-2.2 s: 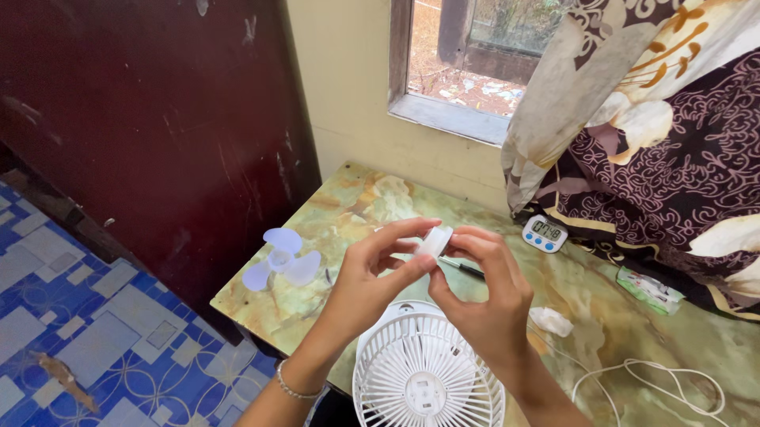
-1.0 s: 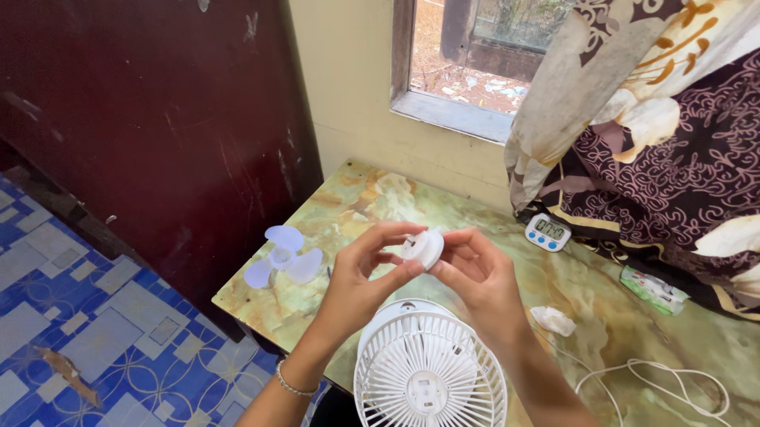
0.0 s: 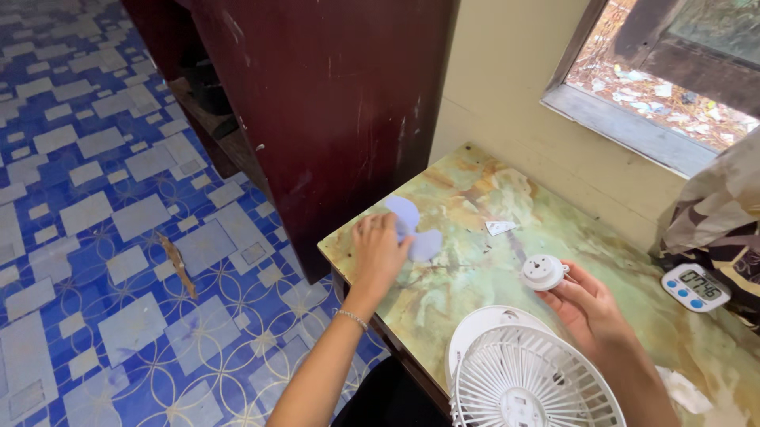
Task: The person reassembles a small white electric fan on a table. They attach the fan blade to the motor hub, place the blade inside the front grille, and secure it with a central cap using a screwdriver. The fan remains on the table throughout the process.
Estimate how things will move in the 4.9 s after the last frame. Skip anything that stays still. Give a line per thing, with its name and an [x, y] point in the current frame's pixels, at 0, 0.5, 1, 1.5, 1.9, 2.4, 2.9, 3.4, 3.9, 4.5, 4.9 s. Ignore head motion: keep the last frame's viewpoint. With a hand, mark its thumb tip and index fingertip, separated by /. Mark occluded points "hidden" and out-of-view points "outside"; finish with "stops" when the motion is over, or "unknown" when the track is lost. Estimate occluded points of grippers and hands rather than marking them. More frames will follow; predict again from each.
translucent lavender three-blade propeller: [404, 234] [501, 244] [582, 260] [632, 279] [616, 273] [626, 269] [611, 274] [607, 271] [603, 272] [600, 273] [603, 278]
small round white motor hub: [543, 272] [531, 276] [563, 271] [589, 278] [588, 275] [600, 272] [582, 279] [577, 276] [566, 280] stops
left hand: [412, 238]/[398, 219] [500, 270]/[488, 231] [548, 284]/[556, 225] [566, 291]/[588, 245] [562, 287]/[592, 248] [566, 306]/[614, 268] [576, 296]/[577, 247] [574, 296]/[564, 238] [558, 295]/[548, 247] [555, 289]/[552, 254] [554, 291]/[553, 257]
right hand: [560, 281]/[547, 264] [549, 286]/[539, 268] [572, 288]/[581, 266] [587, 302]/[609, 278] [586, 304]/[610, 275] [588, 300]/[611, 274] [576, 302]/[609, 277] [587, 301]/[610, 276] [572, 302]/[632, 251] [578, 299]/[596, 261] [579, 303]/[618, 258]

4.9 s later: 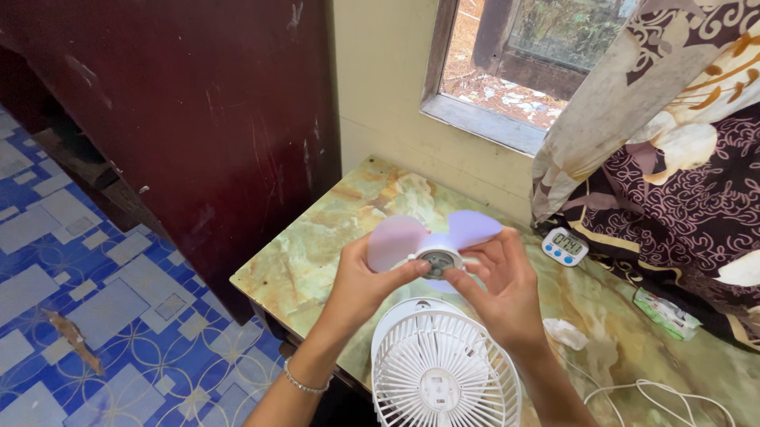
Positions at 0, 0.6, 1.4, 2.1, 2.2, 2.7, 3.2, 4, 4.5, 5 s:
translucent lavender three-blade propeller: [435, 246] [438, 250] [434, 285] [424, 295] [426, 292] [437, 251] [446, 248] [466, 242] [474, 236] [478, 275]
small round white motor hub: [436, 262] [440, 268] hidden hidden hidden [412, 272] [434, 269] [459, 261] hidden hidden
left hand: [426, 268]/[423, 240] [424, 279]/[420, 245] [404, 301]/[425, 262] [406, 310]/[421, 278] [407, 310]/[422, 274] [418, 277]/[413, 241] [426, 324]/[436, 218] [372, 271]/[346, 216] [367, 277]/[342, 225] [347, 308]/[337, 272]
right hand: [450, 273]/[471, 229] [452, 282]/[478, 241] [442, 318]/[473, 281] [444, 318]/[449, 275] [444, 317]/[452, 271] [459, 288]/[515, 267] [459, 281]/[473, 232] [469, 272]/[494, 236] [475, 260]/[516, 226] [505, 267]/[481, 245]

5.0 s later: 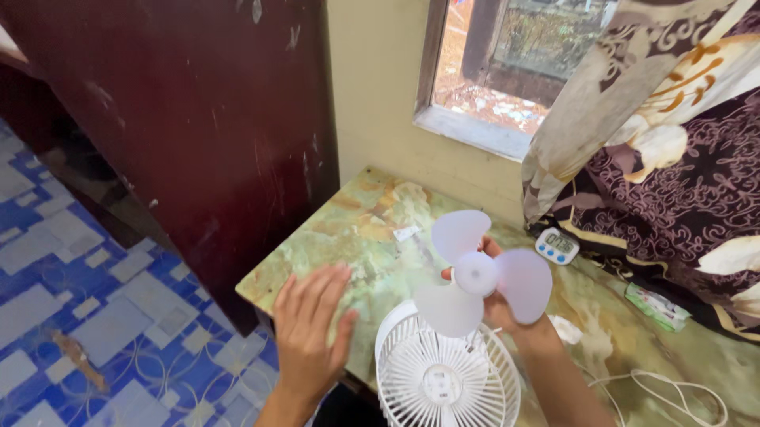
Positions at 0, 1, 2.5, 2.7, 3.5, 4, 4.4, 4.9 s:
translucent lavender three-blade propeller: [475, 273] [427, 334] [412, 340] [421, 350] [453, 359] [452, 370] [453, 362] [460, 376]
left hand: [350, 307]/[341, 271] [416, 364]/[405, 312] [401, 371]/[396, 315] [407, 371]/[402, 326] [431, 387]/[447, 335] [424, 389]/[456, 344] [426, 378]/[455, 339] [431, 383]/[456, 329]
right hand: [501, 263]/[478, 244] [456, 328]/[437, 307] outside/[514, 353] [512, 416]/[536, 333] [483, 403]/[508, 325] [512, 370]/[499, 331] [475, 422]/[477, 340] [469, 407]/[455, 335]

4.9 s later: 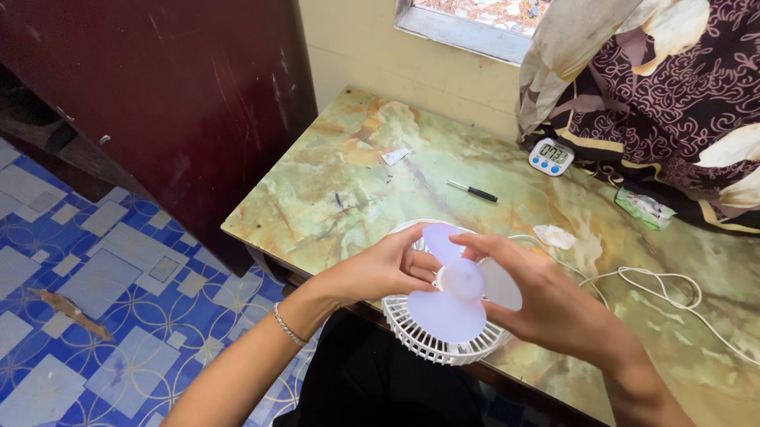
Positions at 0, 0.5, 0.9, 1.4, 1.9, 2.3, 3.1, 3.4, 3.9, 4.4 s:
translucent lavender three-blade propeller: [463, 281] [462, 275] [464, 269] [456, 272] [468, 273] [440, 269] [440, 277] [442, 275] [451, 288] [450, 290]
small round white motor hub: [444, 280] [443, 275] [449, 265] [441, 272] [454, 271] [445, 273] [425, 278] [429, 276] [434, 292] hidden
white desk fan body with grille: [448, 297] [448, 297] [448, 297] [448, 297] [451, 284] [446, 284] [447, 280] [447, 281] [444, 273] [446, 274]
left hand: [434, 291]/[456, 240] [431, 287]/[439, 218] [426, 277]/[423, 211] [403, 309]/[362, 241] [424, 352]/[386, 255] [414, 346]/[388, 254] [409, 338]/[398, 266] [405, 331]/[396, 280] [393, 303]/[394, 290] [392, 289]/[410, 264]
right hand: [473, 308]/[459, 241] [474, 305]/[456, 238] [476, 306]/[465, 238] [470, 303]/[460, 248] [484, 304]/[473, 249] [449, 298]/[434, 250] [456, 301]/[437, 260] [460, 300]/[439, 259] [475, 308]/[450, 267] [480, 310]/[447, 273]

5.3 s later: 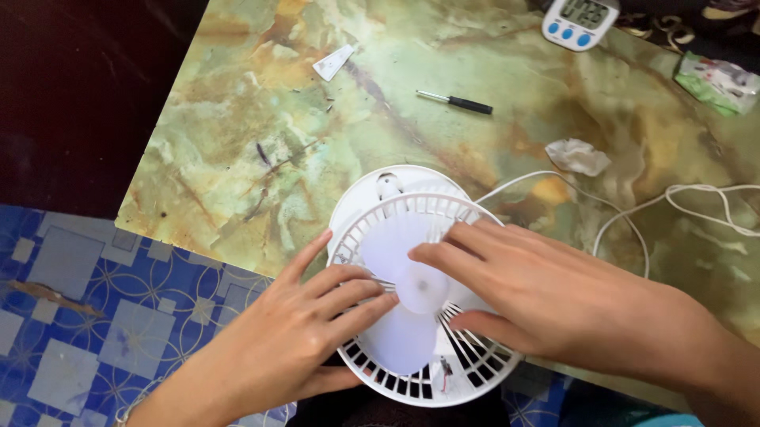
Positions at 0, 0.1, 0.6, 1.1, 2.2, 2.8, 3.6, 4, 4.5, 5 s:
translucent lavender three-blade propeller: [422, 287] [422, 289] [419, 294] [420, 295] [574, 273] [605, 306] [407, 313] [405, 300] [404, 285] [405, 292]
small round white motor hub: hidden hidden hidden hidden [540, 277] [567, 307] hidden hidden hidden hidden
white desk fan body with grille: [419, 289] [422, 289] [419, 289] [421, 291] [434, 295] [420, 311] [421, 287] [422, 278] [420, 268] [416, 276]
left hand: [361, 376]/[392, 298] [362, 379]/[395, 299] [364, 383]/[395, 302] [368, 391]/[388, 306] [364, 241]/[378, 218] [348, 279]/[363, 243] [348, 266]/[356, 218] [349, 256]/[356, 213] [353, 250]/[360, 211] [349, 260]/[346, 209]
right hand: [460, 328]/[419, 258] [448, 322]/[421, 265] [443, 324]/[437, 286] [439, 325]/[433, 284] [574, 317]/[581, 241] [586, 344]/[613, 270] [428, 340]/[409, 286] [427, 332]/[408, 275] [423, 315]/[404, 267] [421, 325]/[404, 270]

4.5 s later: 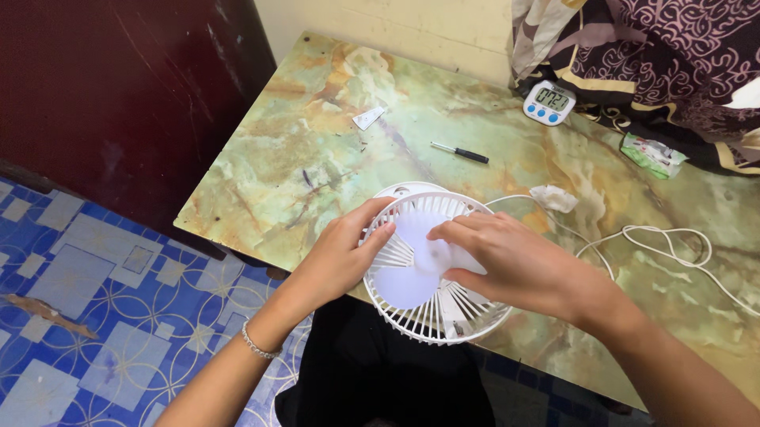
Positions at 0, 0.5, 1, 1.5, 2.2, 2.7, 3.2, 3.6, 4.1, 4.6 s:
translucent lavender three-blade propeller: [432, 256] [432, 262] [435, 263] [437, 262] [446, 269] [448, 270] [450, 266] [449, 268] [453, 270] [455, 267]
left hand: [393, 227]/[398, 202] [394, 227]/[396, 188] [430, 285]/[437, 231] [438, 304]/[435, 268] [414, 284]/[455, 262] [425, 282]/[452, 260] [427, 285]/[434, 261] [475, 329]/[435, 270] [473, 329]/[453, 243] [437, 295]/[454, 241]
right hand: [447, 279]/[433, 242] [445, 288]/[432, 246] [451, 287]/[442, 245] [449, 286]/[449, 240] [475, 259]/[465, 230] [475, 277]/[456, 232] [486, 268]/[458, 244] [481, 266]/[459, 248] [479, 269]/[453, 239] [484, 264]/[449, 237]

